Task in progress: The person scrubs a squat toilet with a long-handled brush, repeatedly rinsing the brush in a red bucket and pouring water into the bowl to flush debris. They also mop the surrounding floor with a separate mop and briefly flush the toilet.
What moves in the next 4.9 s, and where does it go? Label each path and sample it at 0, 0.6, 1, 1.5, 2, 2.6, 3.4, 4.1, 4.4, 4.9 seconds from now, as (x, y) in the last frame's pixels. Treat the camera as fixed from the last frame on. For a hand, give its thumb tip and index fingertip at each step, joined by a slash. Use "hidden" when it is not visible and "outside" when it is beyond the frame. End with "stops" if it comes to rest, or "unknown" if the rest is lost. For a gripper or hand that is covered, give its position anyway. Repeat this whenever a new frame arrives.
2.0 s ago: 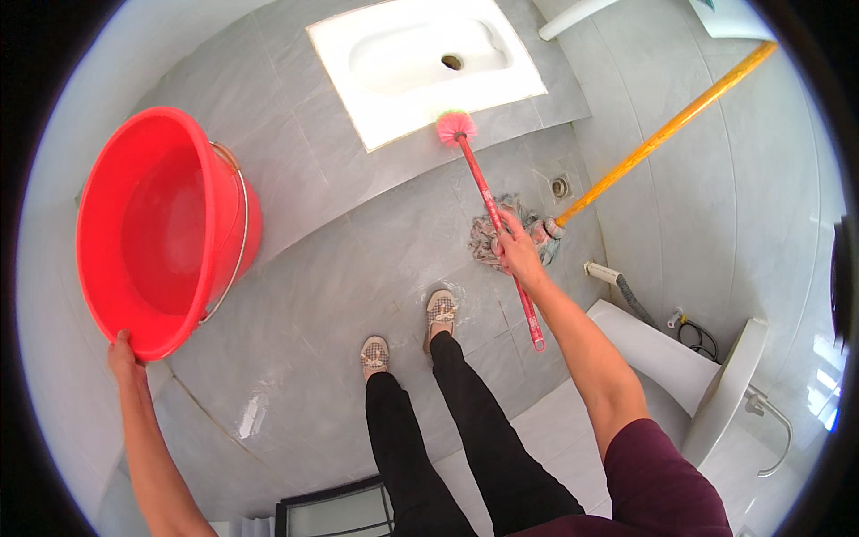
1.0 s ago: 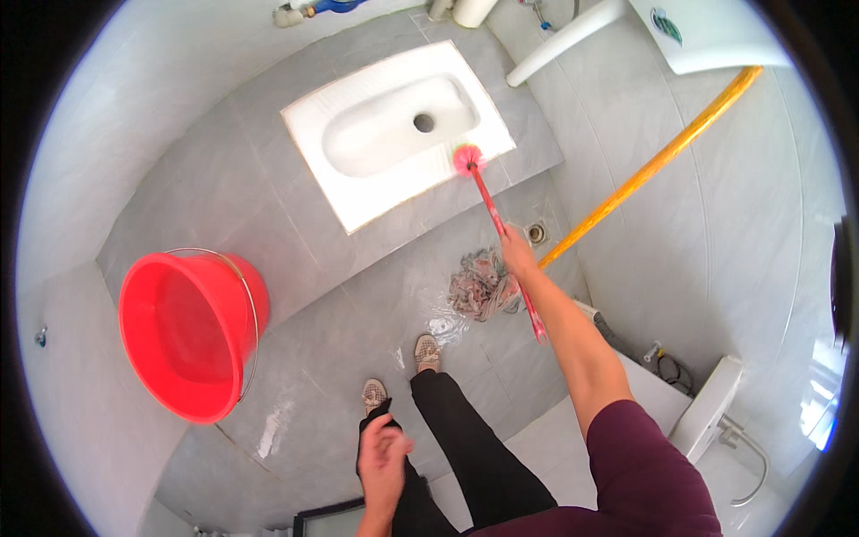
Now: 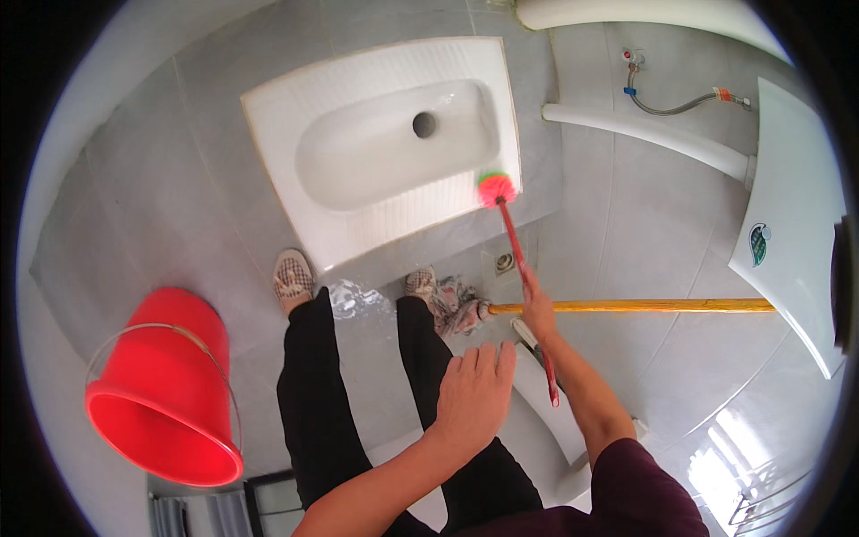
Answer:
long-handled pink toilet brush: (523, 271) (543, 175) (546, 150) (530, 169) (519, 161) (521, 200) (527, 189) (545, 230) (555, 196) (542, 244)
left hand: (504, 376)/(507, 354) (511, 352)/(509, 328) (507, 343)/(507, 318) (507, 337)/(504, 311) (505, 335)/(501, 307) (496, 319)/(495, 293) (501, 324)/(500, 298) (505, 330)/(502, 294) (509, 336)/(511, 303) (504, 327)/(502, 298)
right hand: (530, 278)/(532, 257) (553, 191)/(544, 174) (567, 173)/(551, 151) (541, 180)/(529, 160) (524, 170)/(517, 154) (525, 198)/(524, 190) (528, 181)/(522, 182) (548, 226)/(541, 220) (556, 208)/(554, 202) (549, 236)/(543, 236)

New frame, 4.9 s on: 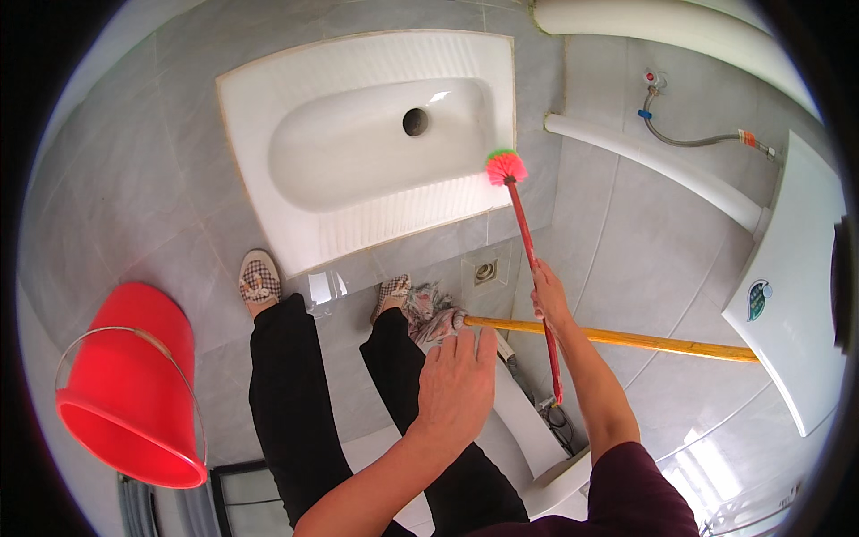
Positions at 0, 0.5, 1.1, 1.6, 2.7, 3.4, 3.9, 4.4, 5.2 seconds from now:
long-handled pink toilet brush: (533, 263) (562, 214) (564, 249) (559, 203) (551, 254) (524, 236) (547, 166) (495, 164) (343, 163)
left hand: (484, 363)/(486, 332) (490, 363)/(496, 334) (495, 371)/(499, 339) (493, 376)/(498, 348) (482, 370)/(487, 345) (493, 366)/(496, 339) (489, 365)/(492, 334) (493, 368)/(493, 336) (475, 400)/(477, 383)
right hand: (542, 257)/(534, 255) (565, 223)/(561, 219) (567, 239)/(568, 229) (560, 218)/(559, 210) (552, 258)/(552, 244) (532, 235)/(530, 228) (542, 156)/(544, 140) (508, 159)/(507, 133) (368, 178)/(360, 142)

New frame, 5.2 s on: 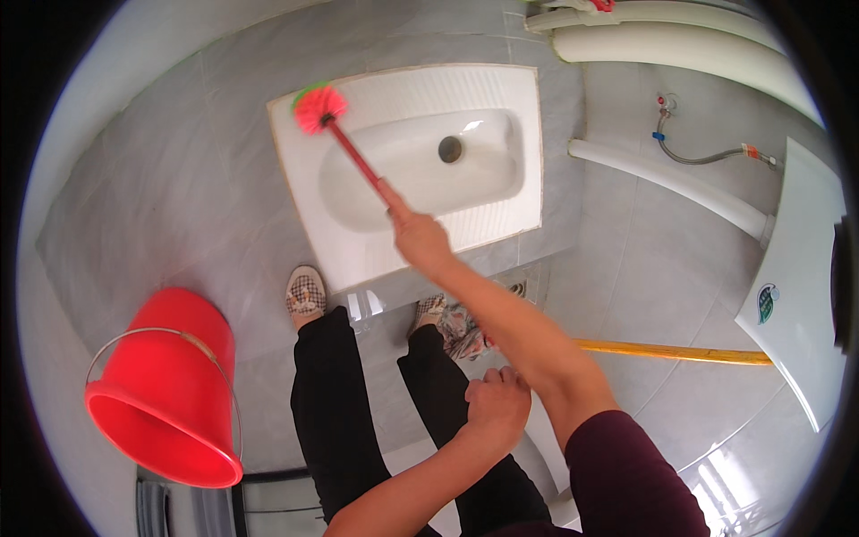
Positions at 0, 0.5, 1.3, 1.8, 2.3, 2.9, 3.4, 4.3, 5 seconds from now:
long-handled pink toilet brush: (387, 192) (355, 205) (566, 200) (569, 190) (588, 212) (583, 234) (592, 219) (550, 196) (538, 206)
left hand: (509, 405)/(510, 389) (507, 410)/(514, 392) (507, 404)/(511, 381) (513, 395)/(516, 373) (518, 399)/(523, 375) (517, 402)/(521, 381) stops
right hand: (409, 206)/(401, 173) (386, 221)/(374, 184) (572, 214)/(565, 193) (578, 200)/(568, 181) (595, 233)/(595, 212) (588, 242)/(587, 220) (594, 233)/(592, 210) (570, 209)/(554, 183) (547, 214)/(540, 197)

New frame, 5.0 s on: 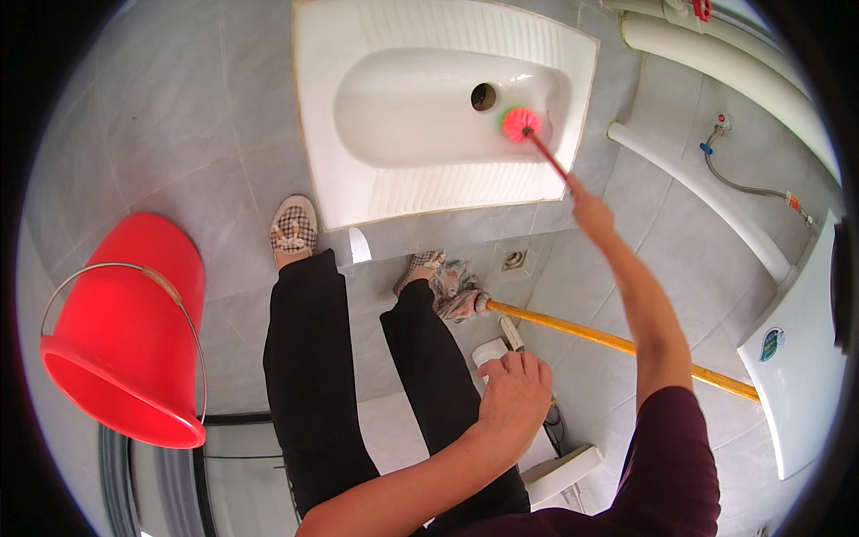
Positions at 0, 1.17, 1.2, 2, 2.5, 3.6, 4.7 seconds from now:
long-handled pink toilet brush: (568, 180) (546, 178) (555, 183) (600, 186) (616, 158) (567, 146) (585, 247)
left hand: (521, 388)/(528, 363) (515, 404)/(521, 377) (514, 404)/(521, 376) (520, 396)/(527, 369) (527, 395)/(532, 366) (518, 397)/(526, 369) (517, 399)/(525, 374)
right hand: (576, 191)/(572, 171) (549, 188)/(549, 171) (559, 192)/(559, 175) (605, 195)/(605, 179) (617, 172)/(615, 157) (564, 149)/(561, 141) (588, 245)/(589, 234)

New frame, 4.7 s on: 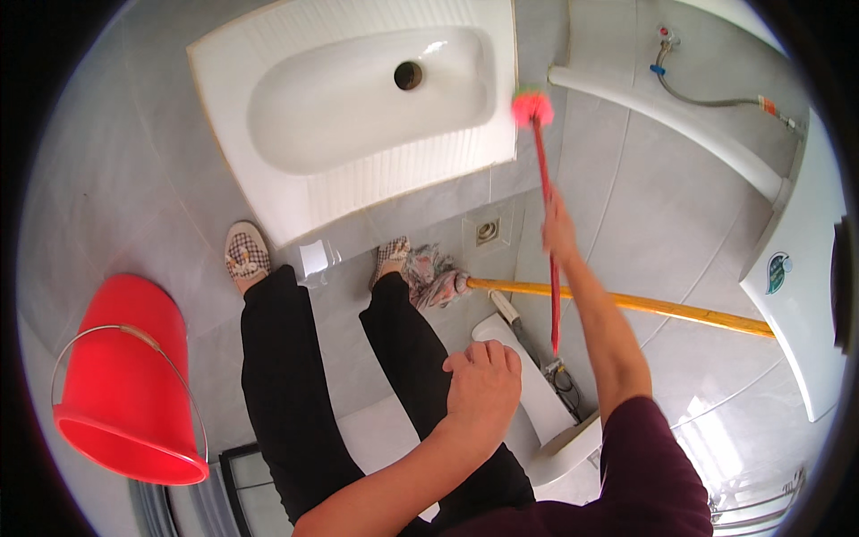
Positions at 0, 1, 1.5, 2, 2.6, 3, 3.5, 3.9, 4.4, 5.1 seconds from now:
long-handled pink toilet brush: (548, 201) (473, 268) (451, 243) (437, 238) (496, 274) (437, 215) (530, 148) (536, 132) (526, 146) (496, 195)
left hand: (494, 381)/(496, 353) (489, 388)/(490, 363) (490, 389)/(489, 364) (488, 393)/(489, 366) (488, 391)/(487, 366) (483, 388)/(485, 365) (489, 385)/(491, 358) (492, 386)/(493, 355) (487, 377)/(488, 349) (495, 355)/(487, 335)
right hand: (550, 199)/(550, 187) (478, 282)/(484, 257) (466, 265)/(457, 236) (454, 264)/(444, 235) (498, 287)/(500, 264) (443, 234)/(435, 208) (543, 160)/(534, 141) (541, 146)/(537, 133) (532, 151)/(529, 144) (508, 197)/(502, 190)

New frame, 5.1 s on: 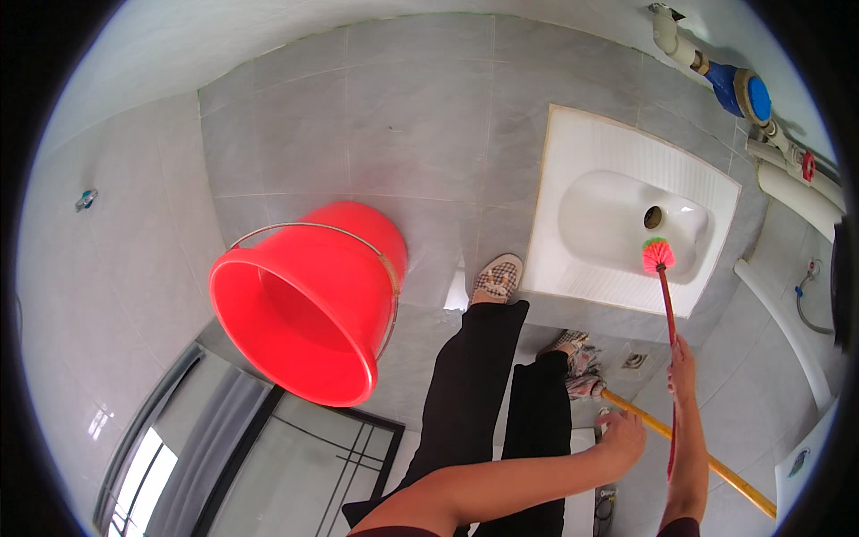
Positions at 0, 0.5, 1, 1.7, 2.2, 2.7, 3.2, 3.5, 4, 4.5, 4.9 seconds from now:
red plastic bucket: (311, 302) (311, 302) (320, 279) (326, 292) (331, 286) (258, 271) (247, 226) (248, 213) (250, 186) stops
long-handled pink toilet brush: (672, 342) (619, 367) (578, 426) (437, 379) (419, 387) (304, 324) (314, 257) (330, 242) (324, 230) (331, 229) (349, 238)
left hand: (626, 443)/(628, 429) (606, 426)/(619, 406) (355, 387)/(347, 371) (303, 375)/(266, 354) (290, 341)/(289, 329) (211, 332)/(222, 318) (185, 304)/(192, 293) (175, 287)/(179, 278) (160, 247)/(163, 241) (155, 233)/(158, 231) (158, 237)/(162, 232)
right hand: (679, 348)/(677, 341) (622, 373)/(620, 361) (577, 431)/(571, 431) (436, 349)/(428, 350) (413, 354)/(409, 354) (284, 296)/(285, 305) (301, 254)/(301, 234) (331, 254)/(327, 237) (324, 237)/(321, 220) (338, 246)/(336, 228) (351, 252)/(355, 237)

